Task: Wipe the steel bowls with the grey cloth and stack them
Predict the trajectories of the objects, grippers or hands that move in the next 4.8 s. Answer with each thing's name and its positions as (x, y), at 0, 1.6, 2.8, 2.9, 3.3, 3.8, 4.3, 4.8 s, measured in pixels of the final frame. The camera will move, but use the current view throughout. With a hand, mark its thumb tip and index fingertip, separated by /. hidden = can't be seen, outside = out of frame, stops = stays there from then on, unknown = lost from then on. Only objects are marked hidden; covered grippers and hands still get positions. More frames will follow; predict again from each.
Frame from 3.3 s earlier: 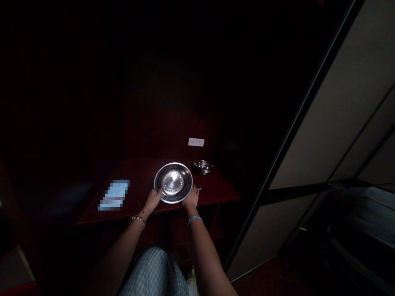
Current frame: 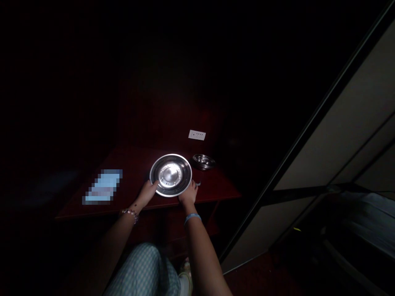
right hand: (182, 187)/(186, 178) (181, 186)/(186, 178) (179, 188)/(179, 180) (184, 186)/(184, 178) (189, 188)/(188, 181) (209, 178)/(205, 177) (187, 188)/(185, 181) (185, 190)/(184, 183)

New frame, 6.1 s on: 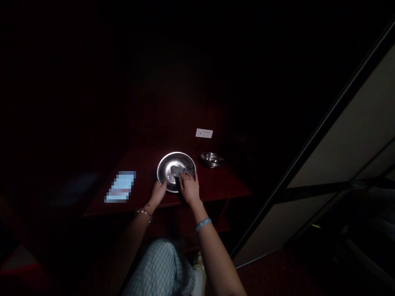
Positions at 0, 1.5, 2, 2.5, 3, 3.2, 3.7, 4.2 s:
grey cloth: (179, 172) (176, 184) stops
right hand: (181, 179)/(178, 171) (174, 192)/(173, 187) stops

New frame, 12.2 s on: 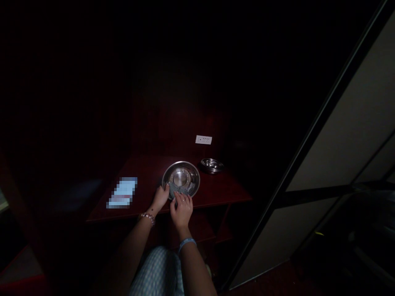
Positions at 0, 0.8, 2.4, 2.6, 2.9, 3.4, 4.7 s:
large steel bowl: (181, 179) (181, 180) (176, 177) (183, 169) (180, 182) (175, 186) (172, 182)
grey cloth: (177, 191) (178, 192) (171, 185) (203, 176) (201, 184) (195, 180) (159, 184)
right hand: (175, 199)/(173, 192) (179, 199)/(175, 195) (175, 194)/(172, 190) (189, 173)/(187, 172) (195, 177)/(192, 176) (186, 192)/(194, 178) (154, 205)/(149, 189)

